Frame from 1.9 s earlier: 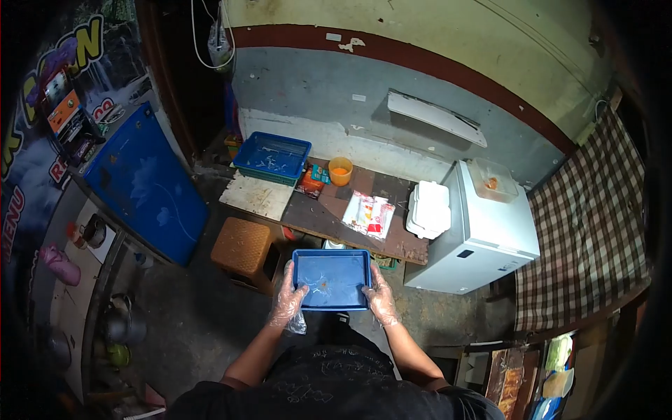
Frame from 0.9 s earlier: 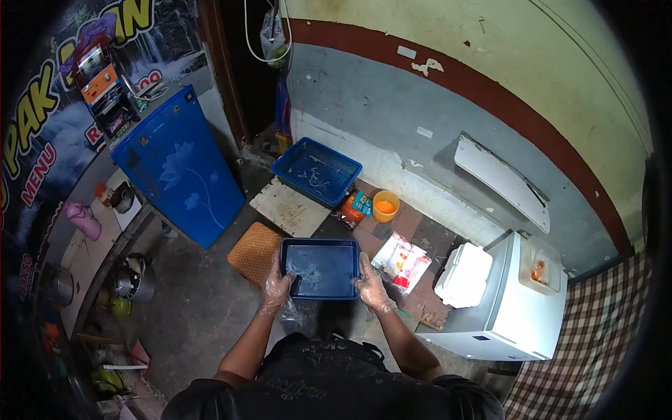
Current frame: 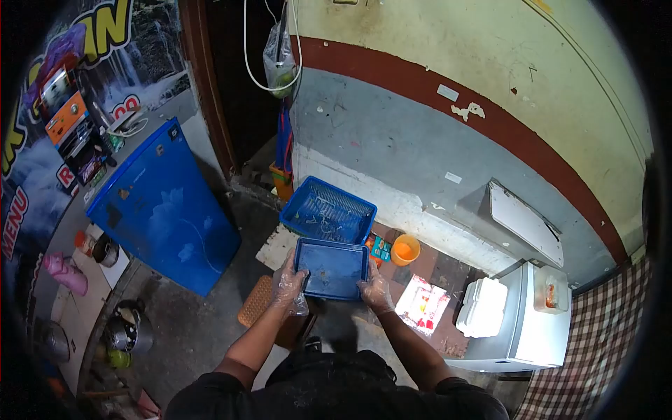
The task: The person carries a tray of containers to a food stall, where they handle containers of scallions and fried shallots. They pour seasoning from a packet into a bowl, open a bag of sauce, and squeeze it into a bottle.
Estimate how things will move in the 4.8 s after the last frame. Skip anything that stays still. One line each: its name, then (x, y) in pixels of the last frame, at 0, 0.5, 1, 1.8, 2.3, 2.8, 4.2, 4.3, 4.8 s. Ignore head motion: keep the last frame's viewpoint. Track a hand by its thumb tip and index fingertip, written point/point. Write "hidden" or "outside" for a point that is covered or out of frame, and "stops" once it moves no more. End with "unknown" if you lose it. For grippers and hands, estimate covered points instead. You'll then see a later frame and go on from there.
small blue plastic tray: (331, 270) (334, 237) (332, 224) (331, 229) stops
left hand: (303, 271)/(292, 249) (312, 235)/(301, 218) (314, 219)/(305, 204) (318, 220)/(309, 210) (325, 225)/(323, 215) (359, 233)/(360, 226) (372, 254)/(367, 243) (376, 258)/(375, 247) (370, 257)/(367, 246)
right hand: (359, 284)/(371, 260) (352, 242)/(366, 229) (345, 228)/(359, 218) (338, 233)/(354, 227) (342, 233)/(351, 227) (375, 239)/(379, 234) (374, 265)/(382, 260) (373, 265)/(383, 258) (374, 262)/(387, 254)

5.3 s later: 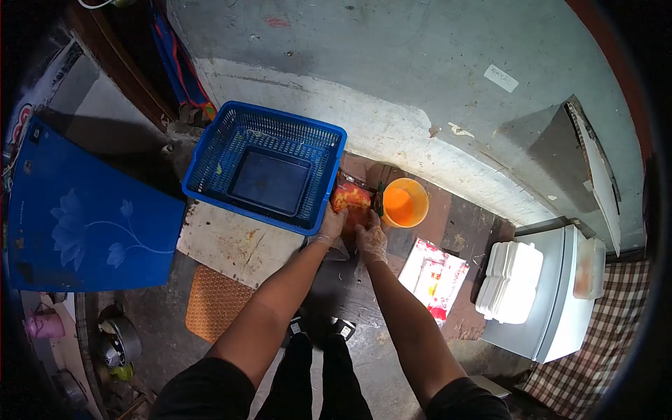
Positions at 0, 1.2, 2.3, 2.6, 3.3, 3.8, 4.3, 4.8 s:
red sauce pouch: (352, 205) (357, 204) (355, 226) (353, 237) (352, 244) (355, 249) (355, 252) (357, 255)
left hand: (346, 210)/(323, 190) (340, 187)/(332, 185) (344, 222)/(347, 216) (344, 235)/(345, 229) (344, 240)/(347, 232) (346, 247)/(348, 240) (343, 249)/(341, 236) (341, 256)/(338, 240)
right hand: (357, 225)/(375, 210) (358, 219)/(374, 208) (371, 210)/(365, 205) (371, 226)/(377, 217) (373, 230)/(371, 219) (376, 239)/(373, 230) (383, 239)/(381, 233) (386, 241)/(385, 238)

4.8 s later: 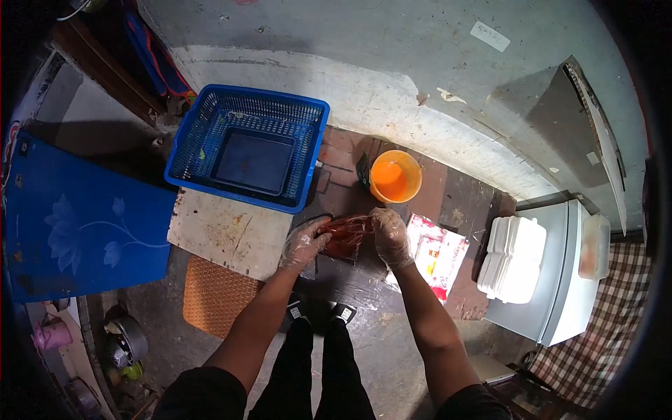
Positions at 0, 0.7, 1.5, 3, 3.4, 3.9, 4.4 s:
red sauce pouch: (345, 234) (355, 240) (377, 255) outside outside outside hidden
left hand: (330, 237)/(327, 219) (334, 246)/(327, 235) (335, 250)/(334, 246) (473, 391)/(478, 388) outside outside outside
right hand: (377, 219)/(375, 214) (387, 227)/(386, 225) (423, 255)/(419, 255) outside outside unknown

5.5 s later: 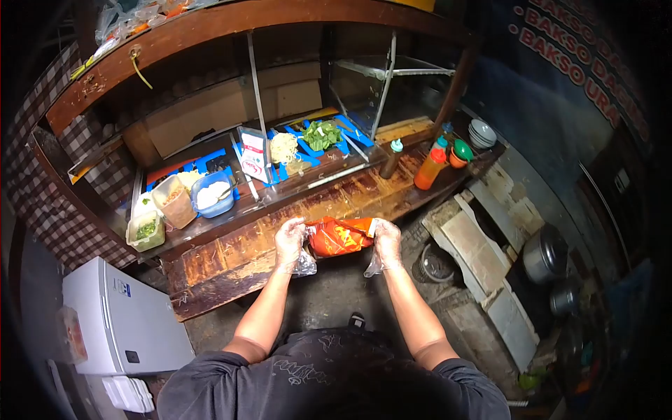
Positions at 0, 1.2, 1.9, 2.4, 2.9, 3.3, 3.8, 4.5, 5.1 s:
red sauce pouch: (340, 236) (337, 201) (340, 198) (341, 194) (342, 193) (345, 190) (341, 194) stops
left hand: (303, 225)/(301, 218) (311, 187)/(306, 185) (324, 187)/(314, 181) (328, 189)/(316, 177) (329, 195)/(322, 183) (339, 193)/(335, 178) (367, 195)/(361, 181) (384, 195)/(381, 180) (416, 181)/(409, 170)
right hand: (375, 222)/(368, 221) (364, 175)/(360, 174) (361, 168)/(362, 174) (371, 169)/(365, 160) (379, 172)/(372, 163) (382, 172)/(377, 163) (393, 180)/(391, 172) (401, 191)/(406, 179) (436, 182)/(442, 176)

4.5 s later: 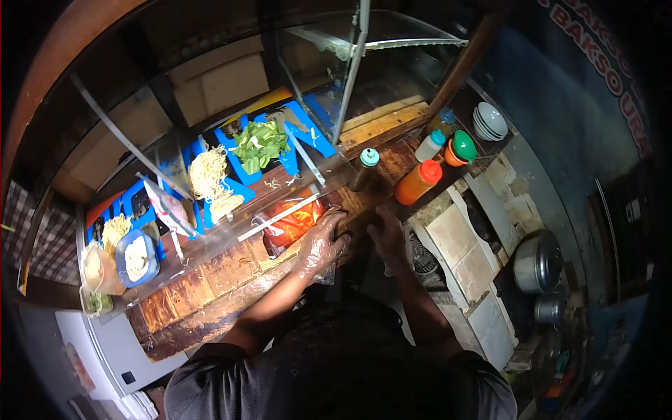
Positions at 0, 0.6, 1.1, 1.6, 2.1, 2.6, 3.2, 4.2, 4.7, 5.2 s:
orange sauce squeeze bottle: (416, 184) (415, 183) (416, 181) (417, 181) (397, 198) (354, 219) (351, 221) (347, 219) stops
red bottle cap: (429, 171) (429, 171) (431, 171) (431, 171) (409, 189) (361, 211) stops
left hand: (347, 237)/(343, 214) (395, 208)/(387, 189) (422, 194)/(407, 173) (424, 195)/(411, 171) (403, 213)/(391, 188) (364, 234)/(345, 210) (356, 247)/(334, 219) (366, 232)/(344, 203) (360, 235)/(343, 201) (364, 233)/(347, 196)
right hand: (371, 227)/(380, 208) (423, 202)/(433, 192) (418, 199)/(428, 176) (414, 199)/(420, 175) (394, 215)/(399, 194) (355, 238)/(359, 213) (357, 239)/(357, 213) (359, 226)/(364, 202) (362, 220)/(360, 205) (361, 216)/(362, 195)

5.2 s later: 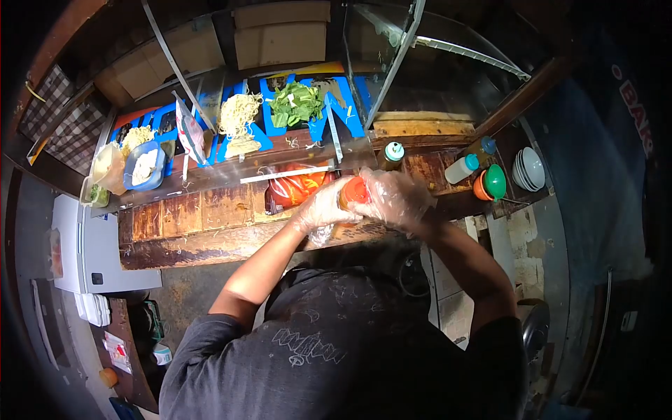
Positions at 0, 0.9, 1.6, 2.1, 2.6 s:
right hand: (361, 200)/(370, 180) (356, 205)/(365, 178) (356, 204)/(375, 187) (360, 209)/(369, 176) (365, 215)/(368, 179)

